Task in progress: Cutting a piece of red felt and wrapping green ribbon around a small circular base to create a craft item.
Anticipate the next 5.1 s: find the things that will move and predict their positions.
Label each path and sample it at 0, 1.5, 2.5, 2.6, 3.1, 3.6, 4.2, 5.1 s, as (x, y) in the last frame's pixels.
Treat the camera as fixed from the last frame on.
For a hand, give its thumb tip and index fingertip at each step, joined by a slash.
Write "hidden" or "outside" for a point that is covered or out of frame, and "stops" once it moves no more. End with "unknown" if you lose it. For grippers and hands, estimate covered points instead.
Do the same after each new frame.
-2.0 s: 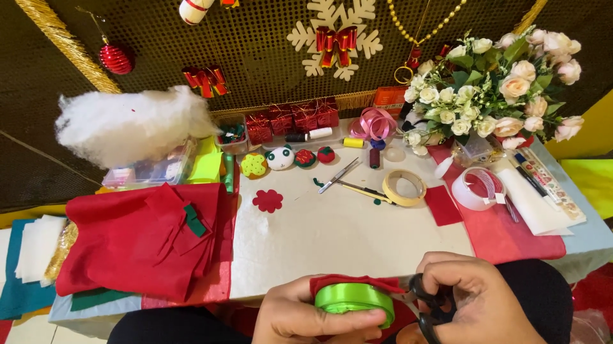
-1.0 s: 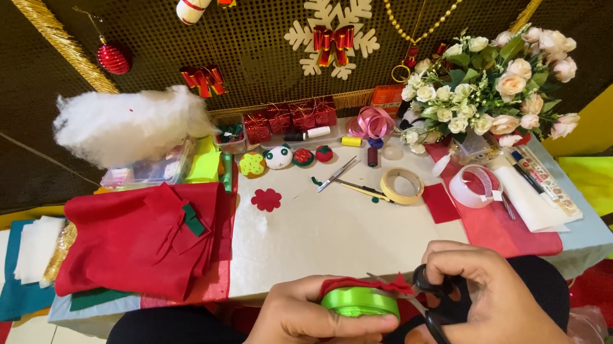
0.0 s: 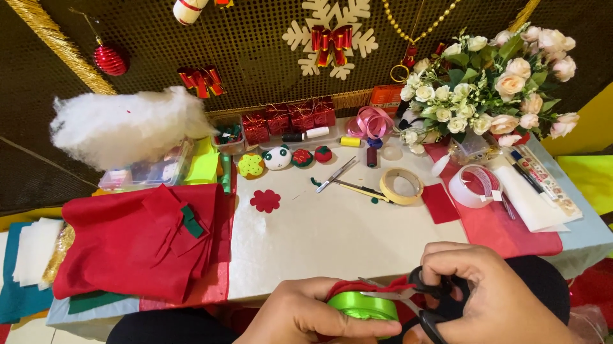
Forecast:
black-handled scissors: (414, 297) (420, 278) (453, 256) (458, 258) (451, 263) (386, 312) (393, 301) (407, 299)
green ribbon spool: (363, 312) (361, 313) (365, 275) (364, 273) (351, 272) (332, 267) (345, 277) (350, 288)
red felt piece: (362, 288) (363, 289) (360, 246) (361, 244) (348, 244) (327, 238) (341, 249) (350, 260)
left hand: outside/(398, 322) outside/(389, 332) (356, 298)/(371, 283) (362, 310)/(374, 292) (376, 296)/(367, 254) (355, 286)/(344, 252) (371, 296)/(363, 265) (372, 313)/(374, 280)
right hand: (406, 327)/(450, 298) (381, 335)/(396, 268) (395, 277)/(429, 240) (396, 275)/(431, 238) (387, 281)/(425, 246) (357, 330)/(386, 321) (366, 309)/(389, 305) (379, 313)/(426, 304)

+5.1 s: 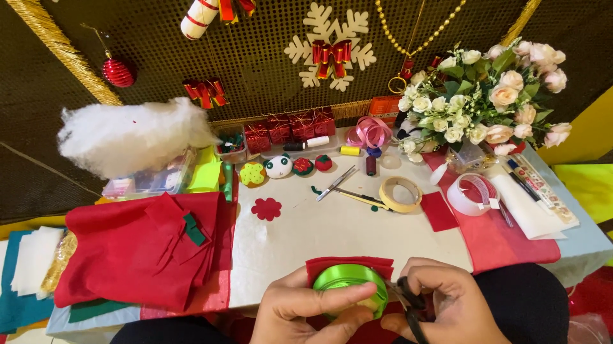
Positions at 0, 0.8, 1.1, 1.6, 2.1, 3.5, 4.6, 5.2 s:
black-handled scissors: (407, 304) (416, 300) (416, 298) (417, 297) (419, 298) (419, 299) (444, 284) (438, 266)
green ribbon spool: (351, 292) (358, 300) (362, 304) (367, 309) (370, 315) (370, 315) (368, 310) (359, 304)
red felt piece: (351, 265) (358, 273) (362, 276) (360, 282) (365, 286) (367, 287) (362, 282) (362, 269)
left hand: (373, 316)/(374, 284) (373, 321)/(385, 295) (374, 325)/(388, 302) (379, 342)/(398, 313) outside/(402, 323) outside/(404, 318) (370, 331)/(401, 318) (364, 332)/(331, 204)
right hand: (380, 319)/(426, 309) (392, 320)/(442, 302) (394, 325)/(446, 297) (402, 328)/(449, 295) (407, 328)/(451, 294) (406, 322)/(455, 299) (403, 339)/(421, 259) (385, 307)/(412, 248)

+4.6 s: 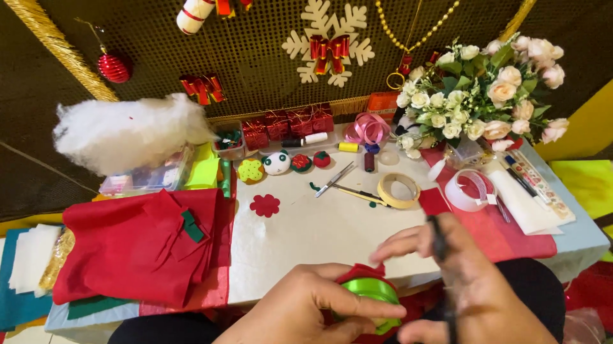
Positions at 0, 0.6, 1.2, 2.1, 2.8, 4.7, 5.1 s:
black-handled scissors: (445, 277) (439, 260) (445, 259) (401, 314) (406, 297) hidden (395, 316)
green ribbon spool: (370, 302) (360, 296) (363, 280) (335, 283) (344, 287) (344, 285) (349, 291)
red felt piece: (364, 274) (364, 262) (367, 245) (344, 252) (354, 257) (359, 253) (363, 261)
left hand: (372, 322)/(402, 309) (366, 323)/(333, 197) outside/(346, 324) (361, 312)/(344, 271) (369, 315)/(357, 272) (363, 315)/(359, 262) (373, 318)/(369, 273)
right hand: (404, 330)/(423, 252) (386, 300)/(414, 242) (388, 295)/(414, 244) (377, 326)/(416, 318) (400, 330)/(407, 320) unknown

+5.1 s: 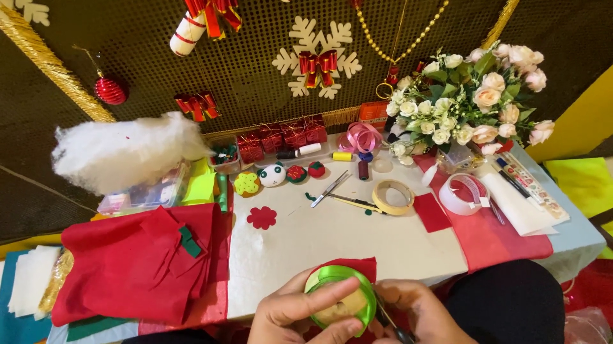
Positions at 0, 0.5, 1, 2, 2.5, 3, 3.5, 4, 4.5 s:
black-handled scissors: (391, 321) (389, 316) (391, 313) (408, 302) (413, 303) (415, 303) (413, 307) (419, 301) (417, 302)
green ribbon spool: (340, 299) (335, 302) (337, 301) (345, 310) (348, 316) (349, 318) stops
red felt piece: (351, 268) (347, 269) (348, 268) (352, 281) (353, 288) (350, 295) (353, 295) (351, 297) (349, 301)
left hand: (364, 324)/(358, 279) (358, 329)/(356, 284) (360, 327)/(357, 284) (366, 343)/(375, 299) outside/(382, 314) outside/(386, 322) outside/(391, 325) outside/(390, 327) outside/(394, 331)
right hand: (371, 306)/(365, 303) (367, 331)/(358, 302) (364, 325)/(396, 316) (383, 320)/(431, 300) (392, 320)/(439, 300) (394, 322)/(441, 298) (394, 332)/(437, 301) (398, 322)/(447, 300) (398, 331)/(439, 299)

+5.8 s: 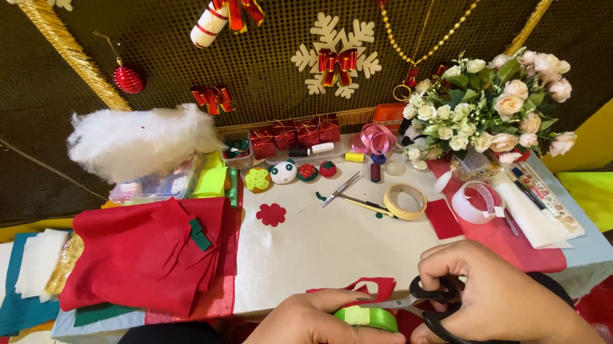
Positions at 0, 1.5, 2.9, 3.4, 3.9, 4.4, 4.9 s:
black-handled scissors: (422, 305) (411, 259) (378, 249) (378, 238) (386, 258) (398, 252) (391, 254)
green ribbon spool: (365, 324) (342, 265) (343, 246) (380, 243) stops
red felt piece: (360, 303) hidden (327, 255) (329, 257) (340, 263) (343, 252) (356, 255)
left hand: outside/(405, 333) (355, 286)/(353, 227) (317, 246)/(321, 250) (316, 247)/(318, 236) (325, 257)/(324, 240) (330, 260)/(322, 221) (325, 264)/(317, 235)
right hand: (411, 340)/(448, 300) (382, 283)/(391, 250) (354, 251)/(369, 230) (365, 255)/(383, 225) (351, 267)/(376, 245) (362, 263)/(385, 236) (360, 259)/(378, 241)

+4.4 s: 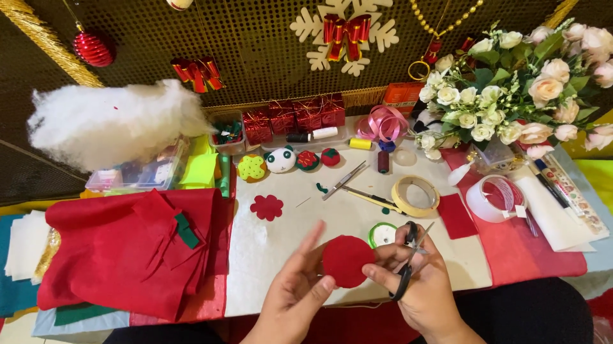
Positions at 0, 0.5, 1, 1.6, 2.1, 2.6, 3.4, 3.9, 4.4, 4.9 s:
black-handled scissors: (409, 260) (402, 262) (429, 268) (408, 293) (396, 282) (410, 275) (406, 289) (447, 300) (489, 317) outside
red felt piece: (348, 261) (362, 261) (376, 251) (348, 281) (339, 280) (354, 274) (347, 290) (361, 288) (375, 289) (358, 294)
red felt circle: hidden (329, 272) (268, 234) stops
left hand: (333, 276)/(324, 226) (327, 274)/(318, 237) (323, 262)/(320, 242) (354, 287)/(359, 282) (343, 281)/(338, 287) (369, 320)/(354, 256) (345, 283)/(309, 240) (377, 333)/(367, 271) (395, 318)/(381, 264) (384, 325)/(350, 255)
right hand: (368, 270)/(395, 240) (366, 266)/(388, 246) (373, 267)/(418, 250) (359, 291)/(393, 274) (349, 293)/(383, 266) (363, 282)/(398, 257) (356, 290)/(392, 269) (378, 310)/(432, 278) (403, 319)/(465, 289) (375, 338)/(396, 316)

